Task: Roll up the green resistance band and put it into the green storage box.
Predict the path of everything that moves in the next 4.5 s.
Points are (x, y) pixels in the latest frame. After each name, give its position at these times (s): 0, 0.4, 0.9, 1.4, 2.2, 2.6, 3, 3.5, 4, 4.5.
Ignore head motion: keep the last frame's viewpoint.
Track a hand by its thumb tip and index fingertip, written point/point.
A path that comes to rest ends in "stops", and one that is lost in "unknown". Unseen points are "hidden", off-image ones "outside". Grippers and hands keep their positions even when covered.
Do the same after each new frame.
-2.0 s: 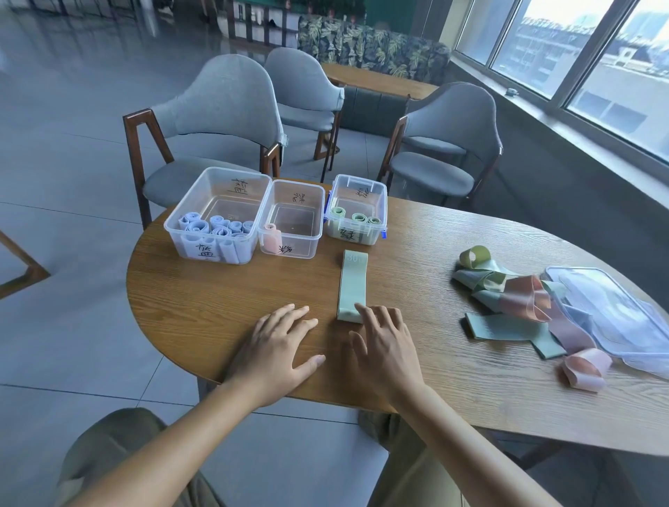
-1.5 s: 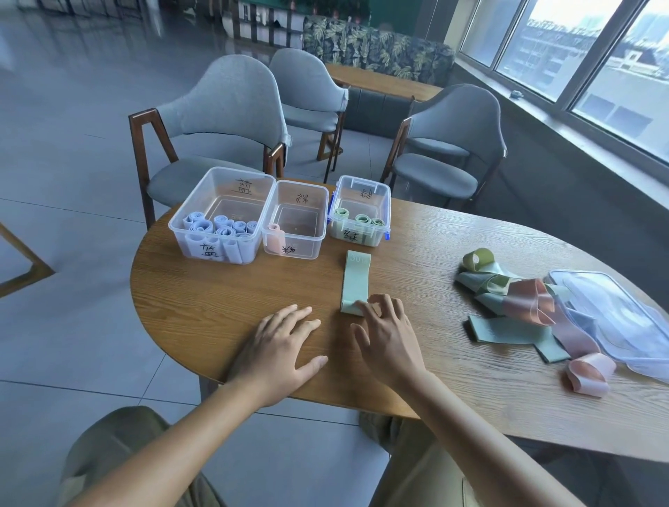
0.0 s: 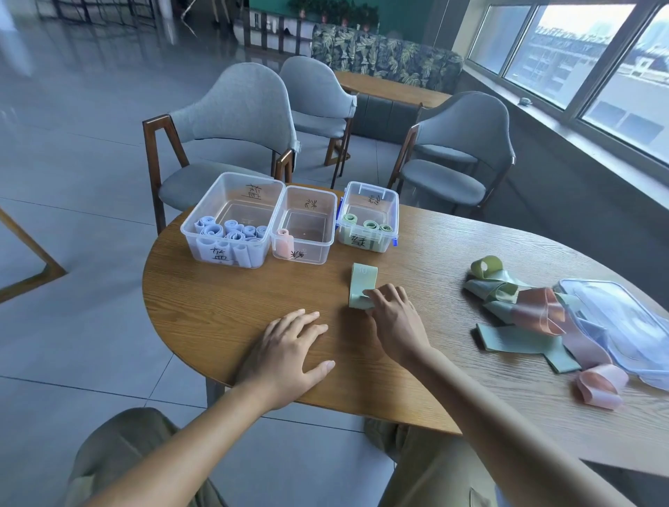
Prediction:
green resistance band: (362, 286) (362, 316) (360, 334) (360, 331) (360, 321) (359, 316) (359, 309) (360, 298) (352, 308) (331, 332)
right hand: (373, 311)/(368, 295) (373, 341)/(372, 327) (376, 361)/(370, 350) (376, 363)/(372, 340) (368, 347)/(368, 324) (368, 338)/(370, 312) (370, 326)/(367, 304) (367, 310)/(367, 293) (361, 317)/(360, 294) (338, 336)/(337, 309)

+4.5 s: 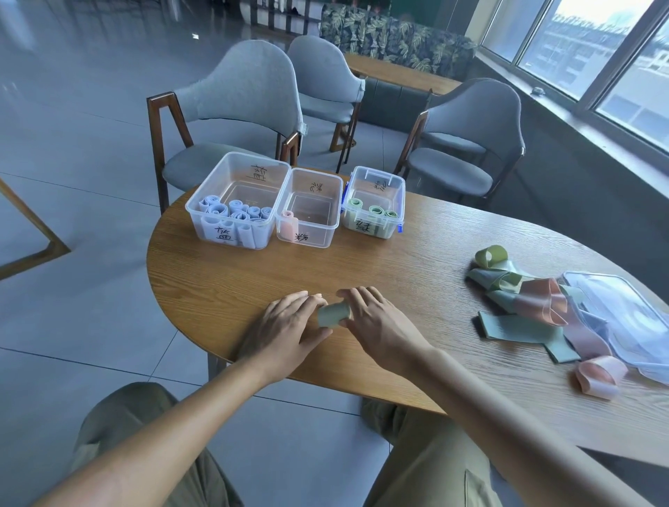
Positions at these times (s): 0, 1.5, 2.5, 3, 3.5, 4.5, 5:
green resistance band: (333, 314) (371, 199) (368, 196) (367, 200) (367, 202) (369, 201) (374, 203)
right hand: (341, 318)/(340, 291) (381, 200)/(386, 188) (379, 193)/(375, 182) (364, 205)/(365, 196) (372, 199)/(372, 192) (376, 197)/(373, 194) (387, 199)/(384, 194)

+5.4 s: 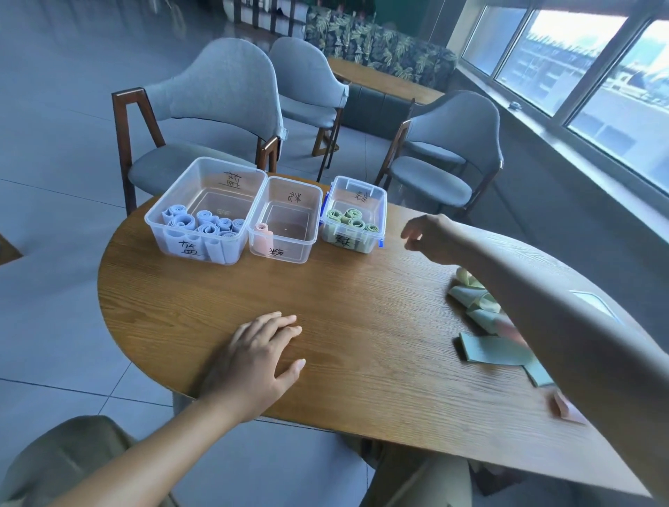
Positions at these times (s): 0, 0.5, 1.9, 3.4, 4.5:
green resistance band: (495, 350) (492, 350) (425, 367) (405, 369) (365, 339)
left hand: (301, 360)/(299, 334) (300, 362)/(298, 337) (298, 362)/(302, 333) (306, 360)/(329, 368) (358, 418)/(359, 410)
right hand: (410, 246)/(406, 240) (455, 329)/(460, 315) (334, 348)/(330, 348) (468, 366)/(466, 353) (371, 291)/(373, 268)

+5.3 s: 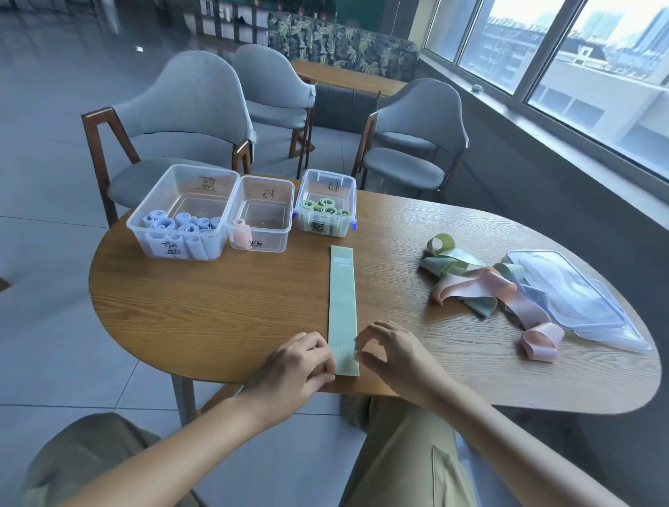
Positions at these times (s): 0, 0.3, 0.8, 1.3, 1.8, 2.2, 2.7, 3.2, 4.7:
green resistance band: (342, 309) (343, 310) (343, 310) (344, 309) (344, 306) (344, 306) (344, 304) (344, 301) (343, 289)
left hand: (334, 376)/(330, 375) (335, 373)/(332, 370) (333, 376)/(329, 371) (334, 360)/(331, 358) (331, 368)/(333, 366) (335, 366)/(333, 363) (339, 352)/(332, 350) (329, 359)/(335, 353) (311, 335)/(303, 300)
right hand: (357, 355)/(357, 351) (361, 376)/(359, 376) (357, 375)/(358, 374) (360, 357)/(360, 362) (361, 358)/(358, 355) (356, 362)/(355, 364) (350, 353)/(352, 357) (352, 340)/(356, 339) (353, 341)/(348, 321)

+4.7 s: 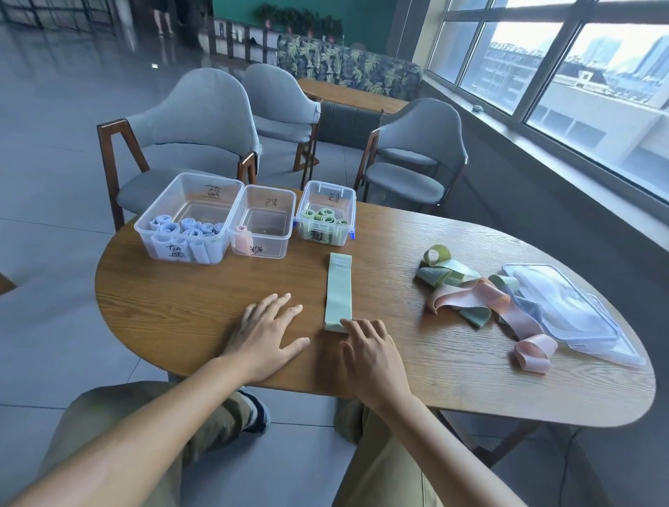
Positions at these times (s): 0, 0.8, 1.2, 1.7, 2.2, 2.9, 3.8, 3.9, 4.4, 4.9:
green resistance band: (339, 294) (337, 283) (337, 280) (337, 275) (338, 271) (337, 267) (337, 300) (336, 307) (336, 325) (337, 322)
left hand: (306, 337)/(300, 305) (305, 335)/(299, 305) (305, 336)/(298, 307) (305, 336)/(299, 305) (305, 334)/(298, 303) (305, 335)/(299, 302) (305, 336)/(300, 303) (304, 336)/(299, 304) (306, 336)/(299, 304) (323, 342)/(327, 318)
right hand: (347, 345)/(343, 326) (345, 329)/(344, 307) (345, 319)/(341, 301) (345, 313)/(343, 292) (342, 297)/(341, 283) (341, 287)/(340, 275) (341, 321)/(345, 307) (341, 329)/(345, 316) (344, 348)/(340, 339) (349, 346)/(344, 321)

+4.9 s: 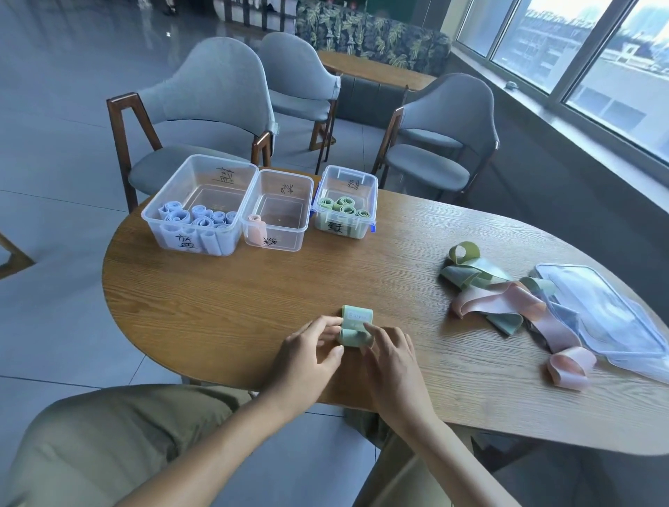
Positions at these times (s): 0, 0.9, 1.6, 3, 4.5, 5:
green resistance band: (355, 327) (358, 328) (356, 332) (356, 313) (341, 288) (366, 214)
left hand: (340, 349)/(345, 323) (346, 352)/(340, 324) (344, 357)/(347, 333) (344, 325)/(353, 302) (324, 301)/(317, 272) (314, 298)/(308, 270)
right hand: (368, 353)/(363, 326) (358, 362)/(365, 334) (365, 363)/(372, 335) (373, 330)/(371, 308) (345, 284)/(350, 271) (370, 216)/(376, 205)

